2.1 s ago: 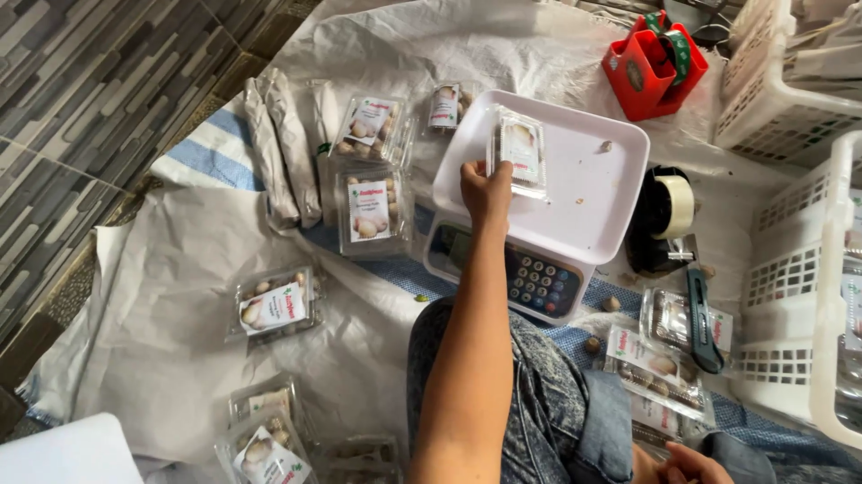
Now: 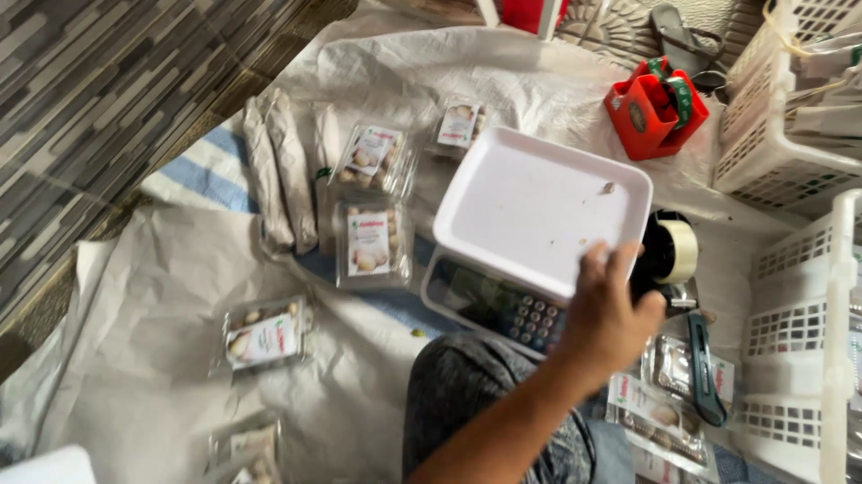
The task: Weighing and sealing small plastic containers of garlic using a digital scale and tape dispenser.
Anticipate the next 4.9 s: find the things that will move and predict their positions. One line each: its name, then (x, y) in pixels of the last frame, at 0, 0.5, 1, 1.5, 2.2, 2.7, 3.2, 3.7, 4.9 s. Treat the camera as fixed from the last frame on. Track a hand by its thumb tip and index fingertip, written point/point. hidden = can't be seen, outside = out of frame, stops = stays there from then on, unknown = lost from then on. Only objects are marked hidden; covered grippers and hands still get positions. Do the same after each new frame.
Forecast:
clear labeled garlic container: hidden hidden hidden hidden outside outside outside outside (546, 212)
left hand: (652, 296)/(637, 244) (741, 405)/(709, 417) (683, 395)/(685, 408) (644, 382)/(655, 375) (651, 373)/(654, 371) (637, 392)/(639, 387) (719, 431)/(723, 423) outside (458, 185)/(447, 178)

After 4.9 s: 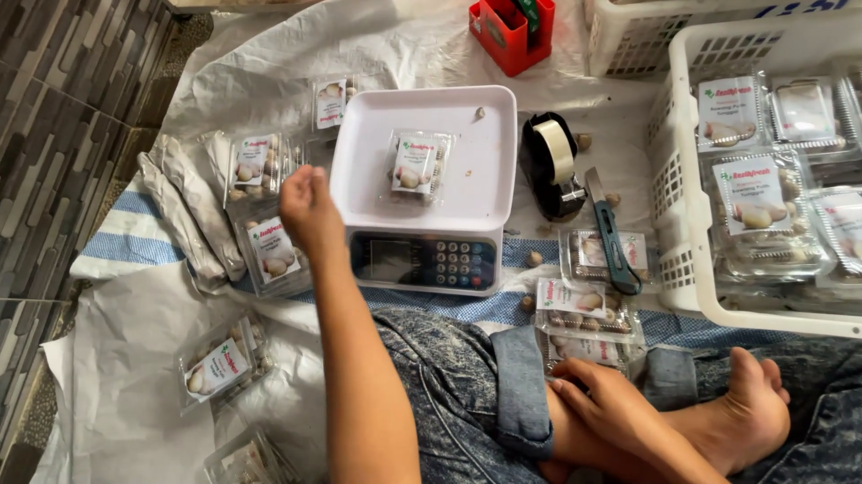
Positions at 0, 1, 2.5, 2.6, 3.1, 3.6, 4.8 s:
clear labeled garlic container: (416, 165) (433, 165) (628, 314) stops
left hand: (318, 172)/(311, 168) (422, 179)/(402, 184) (630, 329)/(611, 276) (682, 370)/(678, 330) (513, 286)/(498, 292) (534, 275)/(533, 282) (666, 352)/(665, 340)
right hand: (557, 387)/(553, 383) (570, 372)/(565, 363) (721, 348)/(692, 315) (704, 351)/(679, 318) (672, 340)/(654, 322) (669, 335)/(652, 319) (649, 341)/(649, 336)

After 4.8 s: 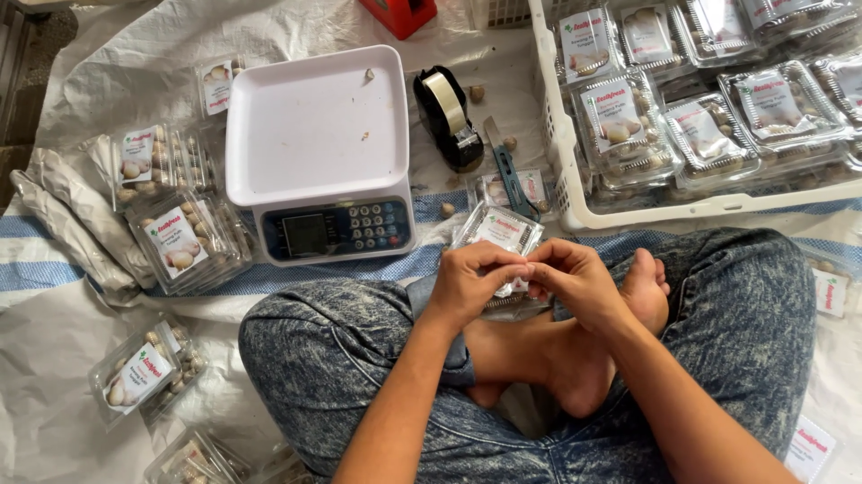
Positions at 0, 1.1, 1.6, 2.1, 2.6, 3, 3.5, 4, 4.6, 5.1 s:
clear labeled garlic container: (497, 239) (497, 239) (497, 239) (497, 239) (491, 243) (473, 236) (449, 211) (414, 189) (414, 187) (405, 181)
teal utility knife: (508, 172) (508, 172) (508, 172) (508, 172) (508, 172) (508, 172) (498, 149) (532, 212) (540, 258) (521, 266)
left hand: (527, 272)/(524, 262) (441, 217)/(451, 225) (225, 391)/(221, 381) (244, 375)/(246, 394) (479, 236)/(455, 236) (466, 223)/(451, 218) (440, 214)/(436, 196) (415, 186)/(409, 177) (421, 197)/(403, 182) (421, 198)/(403, 170)
right hand: (522, 269)/(524, 266) (554, 244)/(546, 247) (498, 218)/(499, 217) (515, 231)/(515, 231) (519, 237)/(526, 214) (509, 217)/(516, 181) (497, 179)/(500, 171) (524, 215)/(519, 178) (531, 281)/(531, 220) (515, 295)/(511, 233)

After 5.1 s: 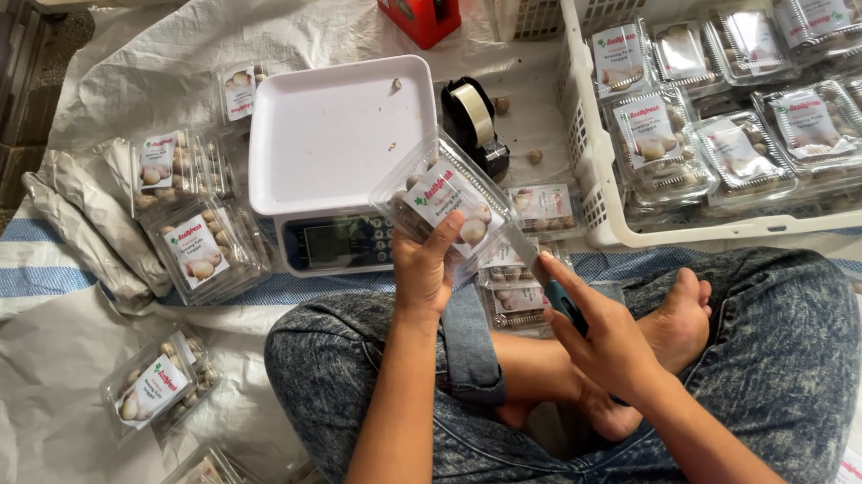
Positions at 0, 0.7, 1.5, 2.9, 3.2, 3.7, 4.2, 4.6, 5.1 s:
clear labeled garlic container: (447, 206) (458, 213) (446, 218) (448, 219) (448, 218) (486, 239) (505, 259) (505, 270) (484, 266)
teal utility knife: (558, 293) (552, 279) (570, 299) (572, 298) (567, 289) (581, 279) (606, 273) (610, 273) (669, 229)
left hand: (457, 221)/(437, 192) (467, 215)/(439, 198) (429, 223)/(440, 199) (444, 235)/(438, 189) (448, 235)/(446, 196) (485, 259)/(482, 210) (501, 277)/(503, 232) (497, 285)/(505, 237) (476, 277)/(488, 241)
right hand: (551, 323)/(548, 259) (539, 289)/(541, 233) (579, 337)/(559, 281) (592, 340)/(562, 278) (581, 325)/(561, 269) (581, 310)/(569, 253) (592, 288)/(585, 233) (598, 288)/(587, 238) (652, 255)/(659, 205)

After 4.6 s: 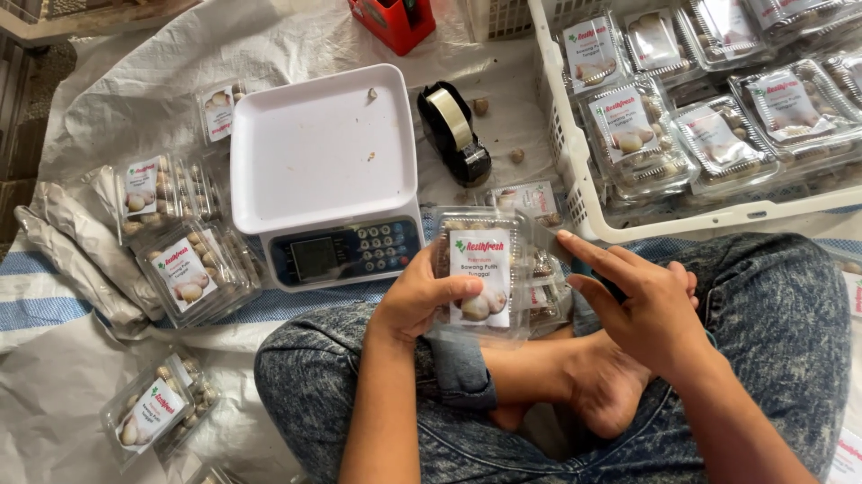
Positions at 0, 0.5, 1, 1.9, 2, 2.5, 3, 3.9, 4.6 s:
clear labeled garlic container: (481, 274) (459, 272) (472, 261) (492, 267) (499, 273) (502, 272) (503, 274) (503, 276) (461, 311)
teal utility knife: (586, 273) (646, 224) (553, 286) (462, 204) stops
left hand: (474, 290)/(484, 239) (451, 283)/(466, 245) (461, 248)/(468, 229) (497, 260)/(493, 241) (501, 273)/(495, 249) (510, 281)/(498, 246) (510, 280)/(498, 248) (499, 256)/(498, 250) (473, 314)/(422, 247)
right hand: (577, 287)/(563, 237) (631, 251)/(635, 200) (541, 246)/(527, 229) (536, 229)/(549, 202) (532, 226)/(539, 209) (573, 206)/(552, 217) (562, 225)/(561, 222) (570, 248)/(545, 222) (484, 267)/(471, 259)

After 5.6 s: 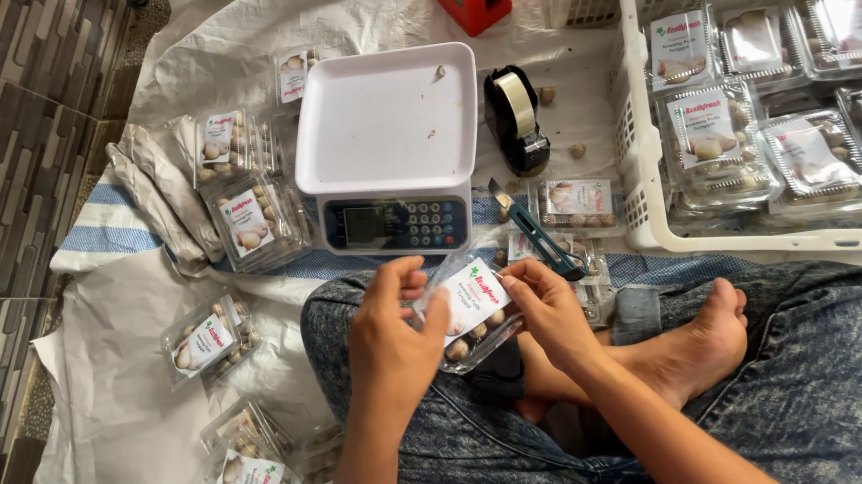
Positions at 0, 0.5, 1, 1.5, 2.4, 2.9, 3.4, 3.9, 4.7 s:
clear labeled garlic container: (471, 307) (461, 283) (457, 304) (410, 329) (415, 339) (419, 337) (412, 334) (433, 343) (442, 338)
left hand: (441, 298)/(417, 264) (467, 331)/(429, 328) (394, 348)/(379, 377) (295, 371)/(285, 369) (375, 409)/(374, 400) (465, 387)/(458, 368) (453, 364)/(448, 368) (317, 391)/(298, 369) (442, 346)/(402, 292)
right hand: (508, 281)/(497, 284) (480, 321)/(492, 251) (489, 333)/(489, 257) (473, 329)/(456, 288) (478, 315)/(473, 320) (476, 332)/(471, 331) (474, 333)/(461, 323) (475, 322)/(469, 315) (483, 304)/(475, 297)

